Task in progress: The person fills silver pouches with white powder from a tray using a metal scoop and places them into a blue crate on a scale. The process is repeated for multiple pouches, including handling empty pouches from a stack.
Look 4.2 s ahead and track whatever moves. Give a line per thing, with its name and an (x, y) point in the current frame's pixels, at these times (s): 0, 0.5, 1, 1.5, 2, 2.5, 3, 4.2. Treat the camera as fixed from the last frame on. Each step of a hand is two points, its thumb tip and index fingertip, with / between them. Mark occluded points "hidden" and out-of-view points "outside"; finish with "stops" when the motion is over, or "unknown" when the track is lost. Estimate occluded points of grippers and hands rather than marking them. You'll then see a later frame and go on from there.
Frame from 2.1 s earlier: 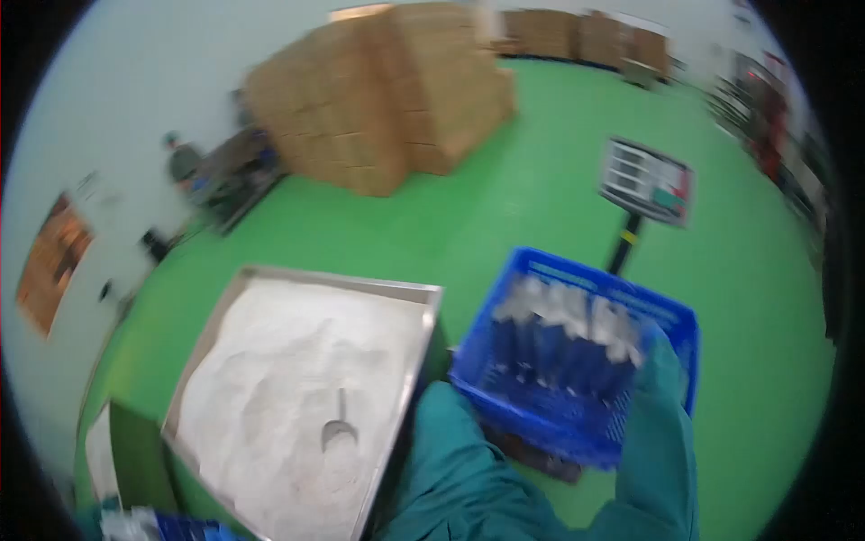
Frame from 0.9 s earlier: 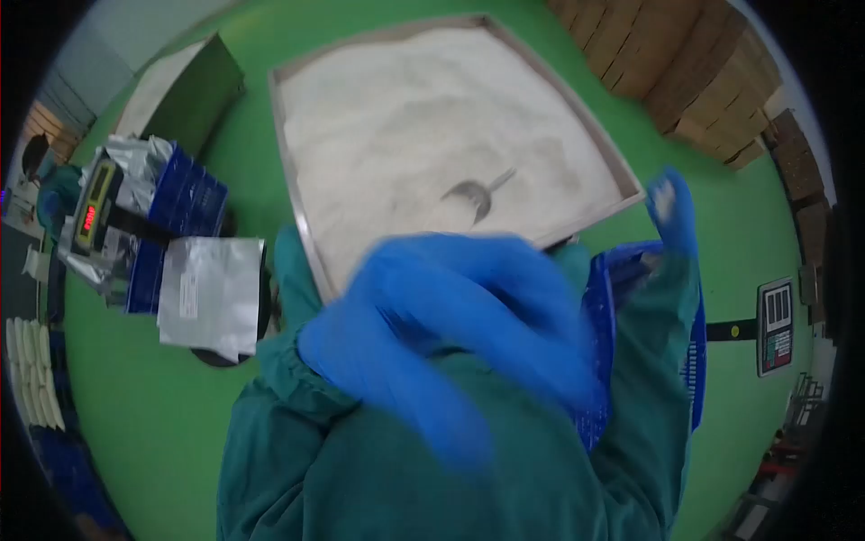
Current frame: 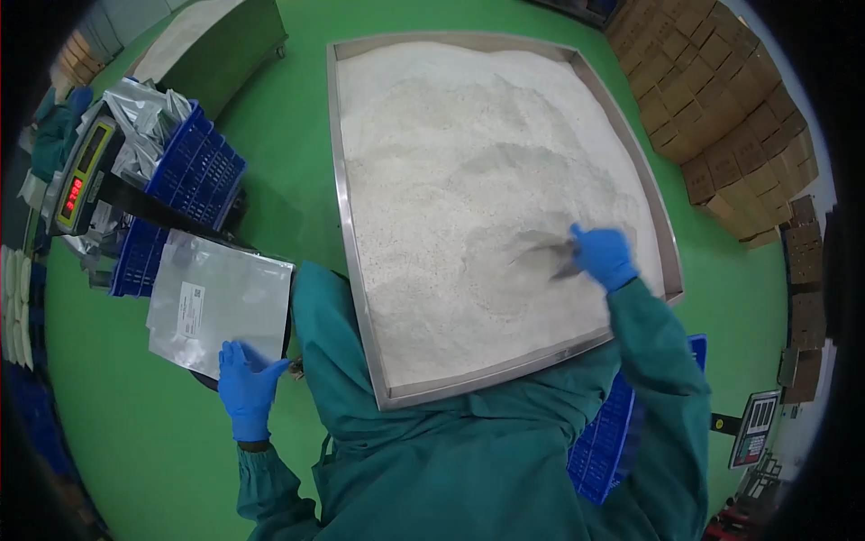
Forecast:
metal scoop: (551, 256) (567, 188) (567, 188) (567, 188) (567, 188) (567, 188) (570, 176) (612, 243)
silver foil pouch: (219, 304) (216, 306) (214, 306) (214, 306) (177, 313) (197, 267) (196, 229) (286, 183)
left hand: (280, 364)/(238, 346) (254, 351)/(253, 360) (262, 356)/(255, 349) (254, 355)/(247, 349) (156, 382)/(152, 385) (166, 361)/(157, 341) (166, 338)/(159, 317) (225, 257)/(226, 227)
right hand: (575, 246)/(579, 236) (467, 282)/(463, 255) (527, 221)/(528, 220) (522, 178)/(523, 178) (509, 164)/(513, 150) (480, 174)/(491, 174) (605, 165)/(601, 155) (623, 237)/(623, 219)

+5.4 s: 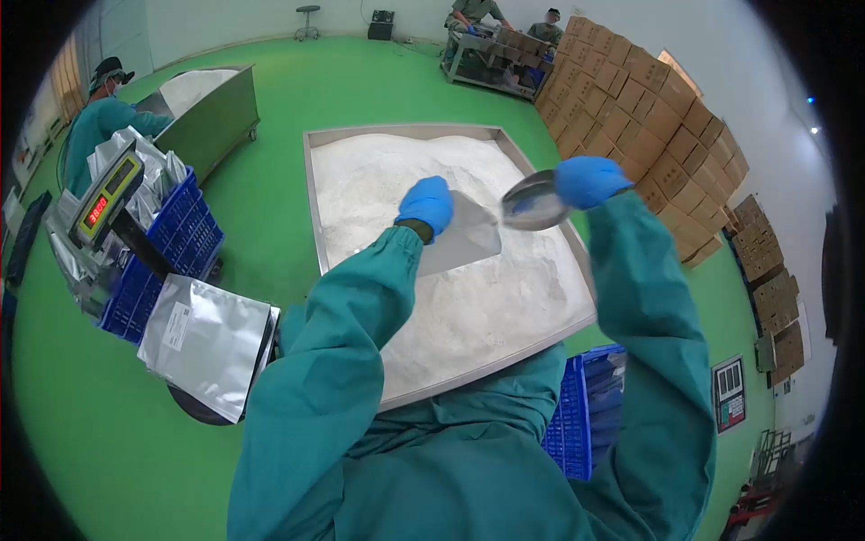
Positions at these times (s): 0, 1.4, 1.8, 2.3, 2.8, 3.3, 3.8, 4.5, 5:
metal scoop: (535, 202) (551, 210) (471, 320) (482, 203) (468, 311) stops
silver foil pouch: (457, 238) (438, 227) (435, 230) (430, 235) (440, 232) (489, 208) (486, 226) (584, 220) (710, 452)
left hand: (444, 194)/(440, 196) (425, 186)/(419, 187) (423, 188)/(413, 190) (424, 187)/(416, 190) (412, 204)/(404, 202) (483, 137)/(461, 151) (445, 64)/(417, 75) (416, 177)/(416, 165) (502, 214)/(501, 225)
right hand: (568, 194)/(570, 191) (567, 188)/(573, 189) (475, 314)/(477, 316) (501, 177)/(509, 178) (462, 211)/(474, 228) (571, 184)/(572, 207) (538, 191)/(541, 174) (652, 179)/(648, 171) (734, 428)/(728, 439)

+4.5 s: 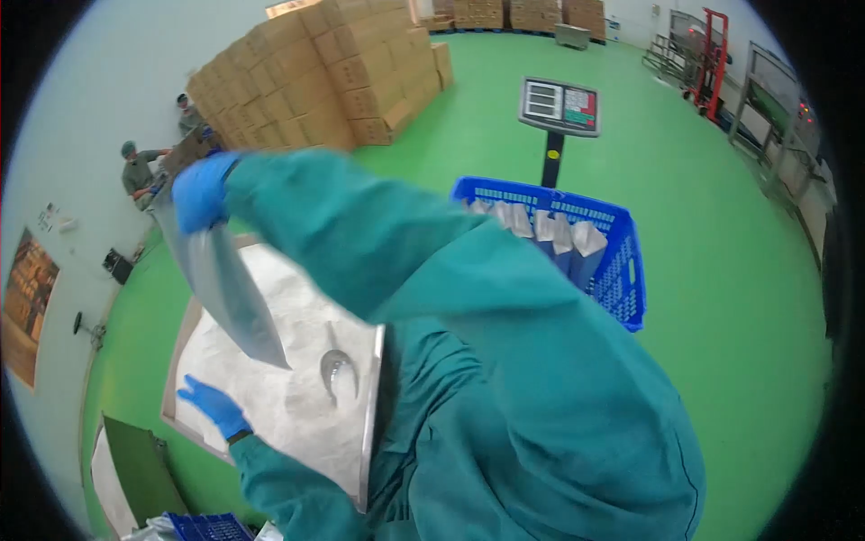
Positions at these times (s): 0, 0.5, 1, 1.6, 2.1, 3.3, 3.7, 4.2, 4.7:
metal scoop: (337, 369) (337, 369) (337, 369) (337, 369) (337, 369) (323, 353) (311, 395) (300, 310) (233, 322)
silver foil pouch: (227, 291) (563, 183) (599, 248) (601, 257) stops
silver foil pouch: hidden hidden hidden hidden hidden outside (186, 514) (227, 383) (234, 376)
left hand: (188, 387)/(186, 375) (228, 338)/(234, 344) (222, 332)/(234, 342) (337, 287)/(301, 269) (233, 494)/(227, 503) outside outside (241, 387)/(230, 390) (194, 369)/(197, 375)
right hand: (186, 229)/(192, 215) (567, 134)/(582, 145) (612, 230)/(618, 231) (429, 235)/(407, 249) (349, 307)/(352, 318) (299, 340)/(298, 332) (298, 387)/(295, 385) (295, 298)/(293, 292) (209, 310)/(209, 300)

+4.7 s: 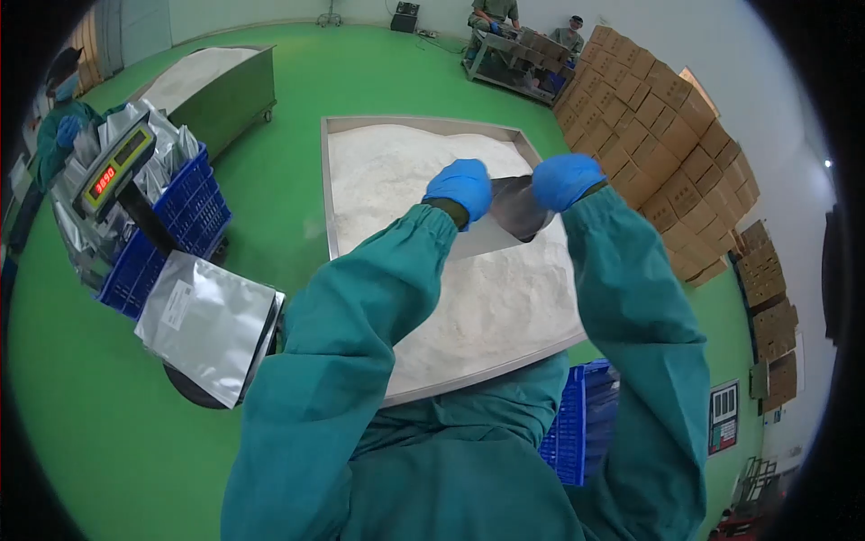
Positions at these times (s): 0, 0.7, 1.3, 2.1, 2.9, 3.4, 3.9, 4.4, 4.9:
metal scoop: (518, 207) (471, 319) (508, 202) (533, 274) (477, 318) stops
silver foil pouch: (480, 233) (453, 210) (466, 225) (461, 206) (478, 230) (563, 228) (583, 249) (588, 221) (738, 346)
left hand: (486, 189)/(472, 189) (444, 172)/(433, 177) (469, 180)/(461, 181) (452, 173)/(442, 177) (441, 208)/(424, 204) (519, 147)/(494, 144) (388, 49)/(376, 60) (369, 184)/(369, 175) (445, 175)/(446, 188)
right hand: (544, 190)/(549, 185) (500, 305)/(500, 309) (542, 168)/(544, 166) (565, 253)/(567, 257) (501, 211)/(510, 224) (599, 203)/(601, 222) (582, 192)/(586, 188) (569, 148)/(573, 153) (757, 297)/(752, 308)

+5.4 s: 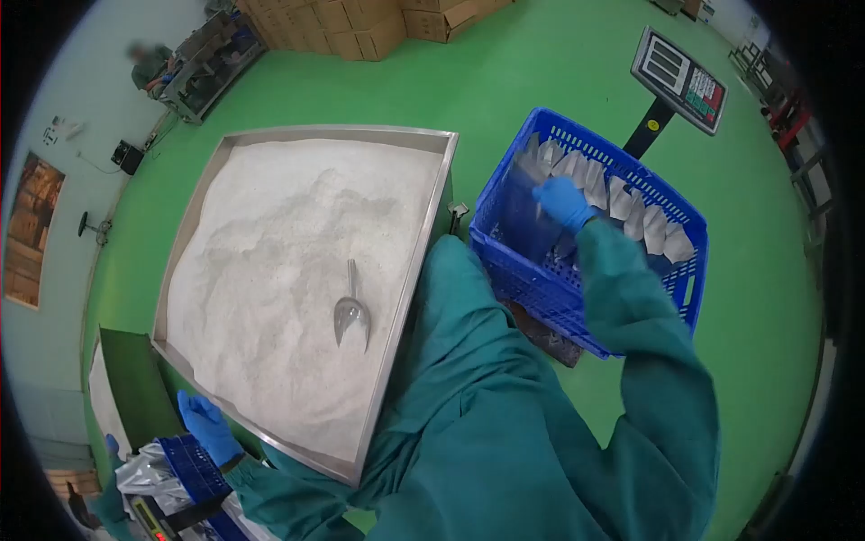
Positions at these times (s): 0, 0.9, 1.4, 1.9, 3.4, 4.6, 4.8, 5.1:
metal scoop: (351, 316) (351, 316) (351, 316) (351, 316) (351, 316) (348, 316) (221, 280) (211, 330)
silver foil pouch: (530, 210) (499, 226) (531, 234) (505, 245) (489, 246) hidden hidden hidden
left hand: (180, 393)/(191, 401) (205, 373)/(218, 379) (315, 324)/(261, 293) (260, 476)/(266, 469) (221, 483)/(231, 471) (294, 525)/(294, 531) (285, 525)/(287, 528) (279, 521)/(264, 519)
right hand: (536, 197)/(543, 201) (507, 206)/(515, 220) (339, 249)/(294, 258) (501, 228)/(499, 223) (388, 89)/(389, 102) (332, 308)/(318, 296) (210, 268)/(202, 265) (214, 322)/(208, 321)

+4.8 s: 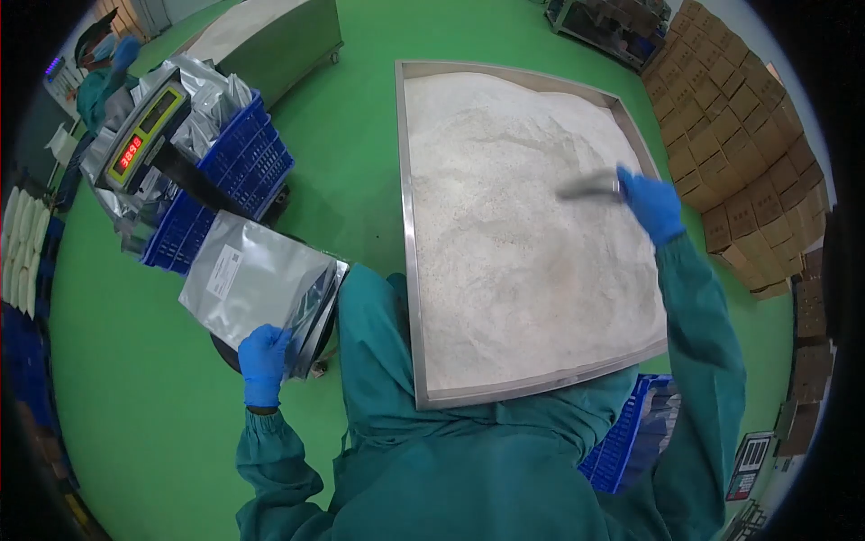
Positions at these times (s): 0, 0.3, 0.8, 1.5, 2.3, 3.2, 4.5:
metal scoop: (591, 187) (488, 156) (589, 242) (580, 258) (548, 277) (581, 313) (530, 308)
silver foil pouch: (257, 287) (255, 274) (235, 269) (228, 259) (490, 112) (548, 196) (557, 202)
left hand: (287, 335)/(281, 338) (292, 327)/(281, 307) (260, 314)/(256, 315) (195, 315)/(188, 293) (468, 163)/(470, 139) (535, 155)/(517, 161) (538, 162)/(521, 168)
right hand: (624, 189)/(620, 175) (520, 169)/(512, 157) (572, 208)/(578, 200) (586, 247)/(594, 245) (588, 278)/(585, 277) (594, 302)/(598, 299) (551, 307)/(556, 304)

